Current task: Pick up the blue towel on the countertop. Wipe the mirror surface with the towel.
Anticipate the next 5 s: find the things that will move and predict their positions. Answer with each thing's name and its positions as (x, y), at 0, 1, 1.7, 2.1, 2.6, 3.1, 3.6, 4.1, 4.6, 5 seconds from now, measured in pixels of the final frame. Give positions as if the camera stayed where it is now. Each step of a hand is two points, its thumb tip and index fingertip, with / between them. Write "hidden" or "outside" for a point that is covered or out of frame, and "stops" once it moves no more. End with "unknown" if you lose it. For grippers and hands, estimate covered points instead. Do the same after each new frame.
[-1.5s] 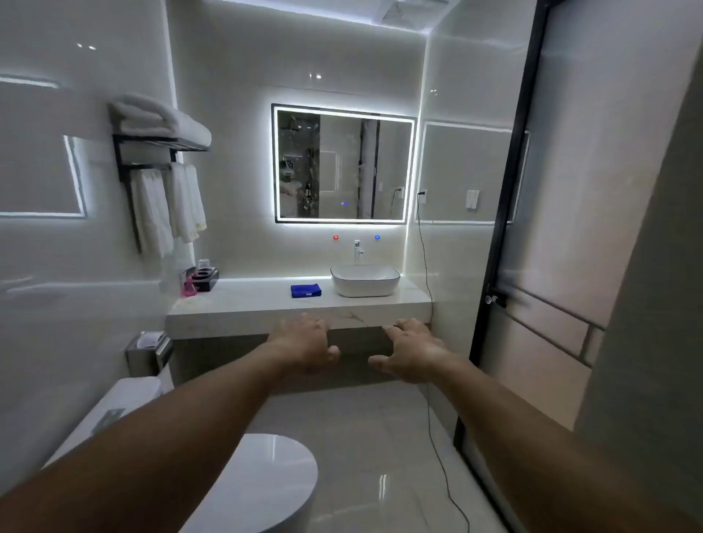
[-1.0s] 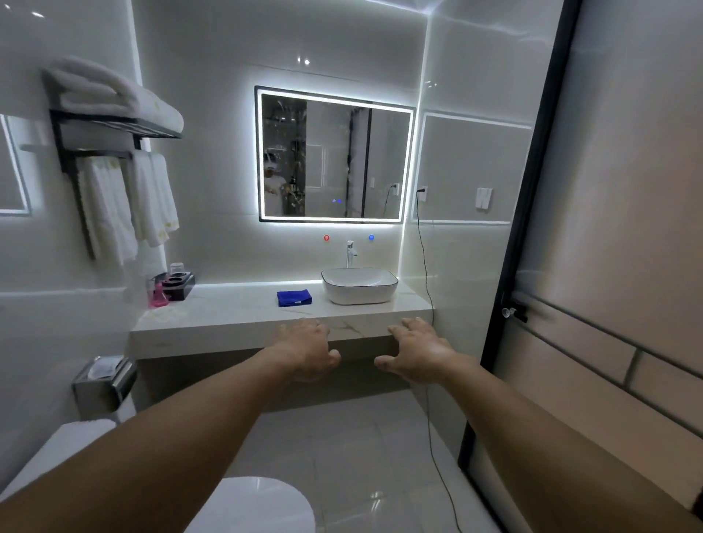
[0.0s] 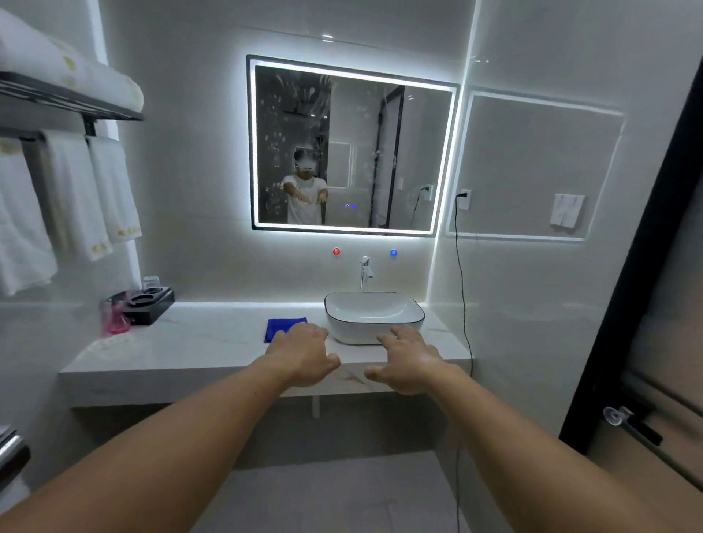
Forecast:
blue towel: (282, 327) (282, 327) (282, 327) (282, 327) (288, 327) (286, 321) (274, 259) (269, 205) stops
left hand: (337, 354)/(326, 337) (305, 268)/(298, 260) (284, 264)/(279, 261) (287, 282)/(283, 279) (283, 317)/(280, 317) (278, 315)/(275, 316) (267, 264)/(268, 261) (263, 199)/(263, 198) (260, 198)/(259, 193) (250, 191)/(249, 185)
right hand: (364, 368)/(380, 329) (320, 275)/(326, 261) (291, 267)/(297, 257) (291, 287)/(297, 281) (291, 319)/(294, 320) (293, 312)/(295, 315) (286, 260)/(286, 259) (284, 200)/(283, 199) (262, 209)/(274, 197) (256, 213)/(265, 199)

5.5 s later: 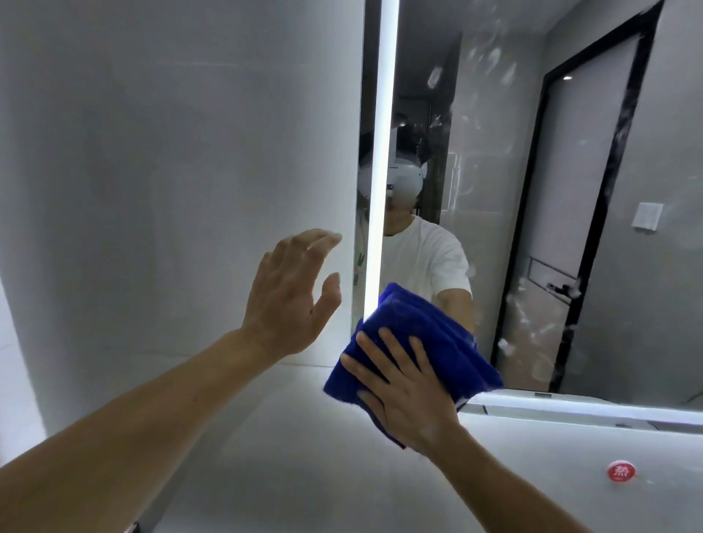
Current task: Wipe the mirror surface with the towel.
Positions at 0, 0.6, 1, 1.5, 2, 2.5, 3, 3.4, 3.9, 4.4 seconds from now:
blue towel: (412, 357) (403, 326) (407, 312) (436, 132) (432, 258) (459, 32) (430, 226) (453, 78) (455, 19) outside
left hand: (339, 271)/(336, 240) (317, 254)/(304, 203) (333, 229)/(324, 175) (309, 187)/(297, 135) (325, 152)/(316, 95) (326, 69)/(316, 2) (322, 97)/(312, 38) (317, 65)/outside (314, 23)/outside (311, 3)/outside
right hand: (365, 378)/(353, 343) (339, 353)/(348, 305) (354, 335)/(352, 294) (358, 144)/(383, 85) (368, 268)/(380, 226) (373, 42)/outside (358, 238)/(379, 201) (376, 103)/(395, 30) (368, 39)/outside outside

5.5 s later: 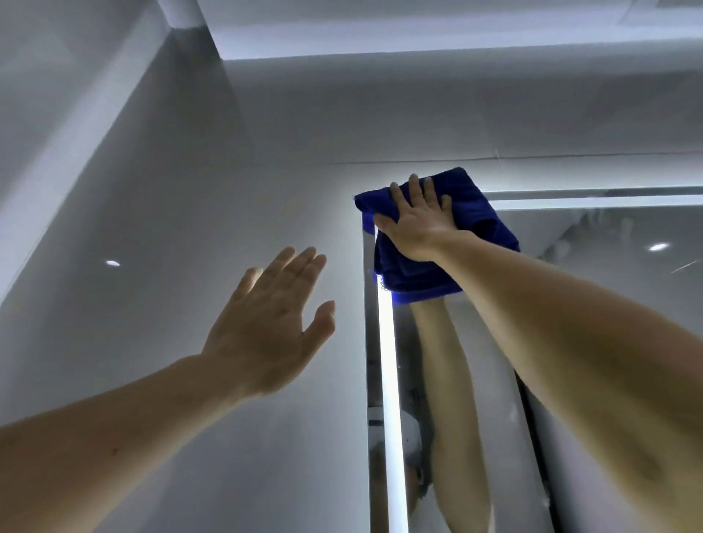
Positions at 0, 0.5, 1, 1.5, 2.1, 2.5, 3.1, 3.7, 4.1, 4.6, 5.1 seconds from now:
blue towel: (435, 233) (420, 250) (453, 398) outside outside outside outside outside outside outside outside
left hand: (329, 298)/(323, 241) (334, 285)/(322, 233) (347, 335)/(334, 277) (353, 420)/(339, 346) outside/(329, 513) outside outside outside outside outside outside/(476, 514)
right hand: (378, 212)/(394, 182) (360, 248)/(362, 210) (376, 390)/(386, 334) outside outside outside outside outside outside outside outside

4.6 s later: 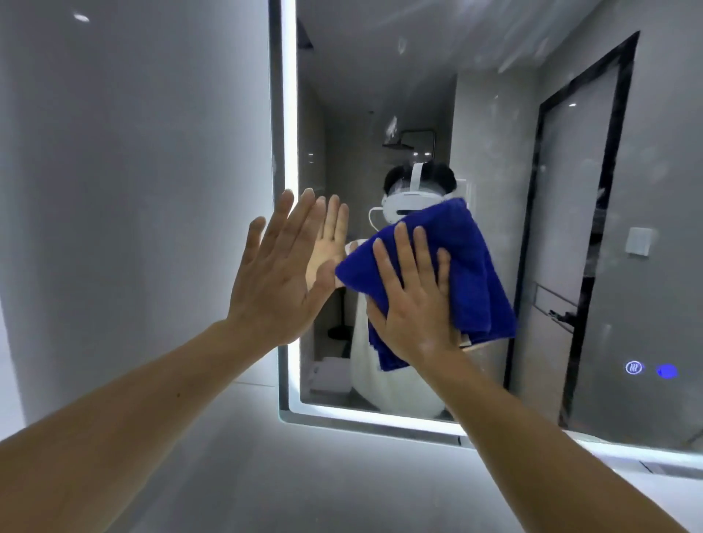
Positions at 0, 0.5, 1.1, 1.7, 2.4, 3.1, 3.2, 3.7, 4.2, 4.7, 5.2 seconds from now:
blue towel: (428, 284) (422, 335) (390, 195) (437, 147) (407, 187) outside outside outside (403, 202) (437, 28) (407, 238)
left hand: (336, 253)/(320, 201) (329, 232)/(317, 180) (286, 183)/(275, 129) (286, 129)/(279, 69) (301, 100)/(289, 31) outside outside outside (307, 60)/outside (297, 95)/(287, 30) (320, 173)/(313, 125)
right hand: (373, 286)/(385, 238) (384, 345)/(370, 307) (332, 191)/(356, 136) (379, 159)/(382, 103) (351, 196)/(362, 142) outside outside (336, 10)/outside (357, 219)/(348, 176) (364, 19)/outside (346, 243)/(354, 192)

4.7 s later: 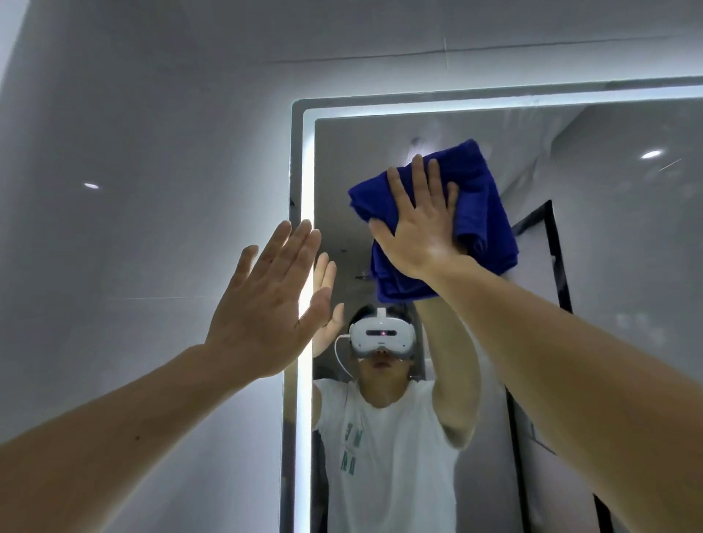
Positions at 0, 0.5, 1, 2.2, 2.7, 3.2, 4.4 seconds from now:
blue towel: (435, 222) (437, 416) (464, 478) outside outside outside (530, 523)
left hand: (327, 285)/(316, 230) (349, 357)/(335, 304) (361, 383)/(345, 321) (424, 475)/(404, 406) (461, 463)/(432, 393) (420, 463)/(398, 392) (448, 421)/(412, 350)
right hand: (373, 215)/(394, 165) (368, 424)/(373, 364) (411, 503)/(383, 444) outside outside/(479, 486) outside outside/(459, 472)

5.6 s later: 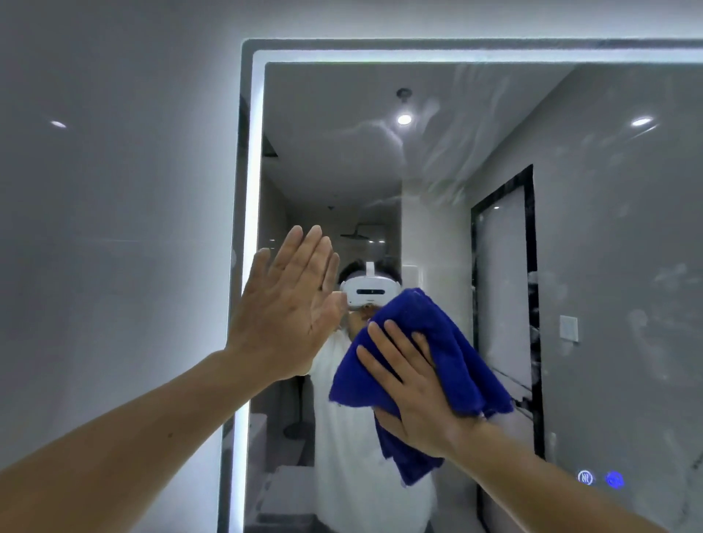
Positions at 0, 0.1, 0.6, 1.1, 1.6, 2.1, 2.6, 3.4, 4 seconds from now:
blue towel: (418, 379) (431, 354) (423, 170) (397, 208) (439, 177) (411, 80) (394, 206) (441, 333) (436, 412)
left hand: (342, 291)/(327, 239) (335, 271)/(323, 217) (317, 225)/(309, 174) (317, 172)/(303, 116) (336, 145)/(323, 82) (329, 117)/(318, 57) (332, 173)/(320, 117) (356, 299)/(347, 250) (374, 340)/(361, 288)
right hand: (376, 399)/(363, 349) (387, 378)/(365, 332) (371, 154)/(391, 103) (337, 218)/(333, 164) (391, 168)/(394, 116) (352, 73)/(364, 17) (338, 220)/(334, 165) (393, 349)/(377, 300) (382, 417)/(383, 362)

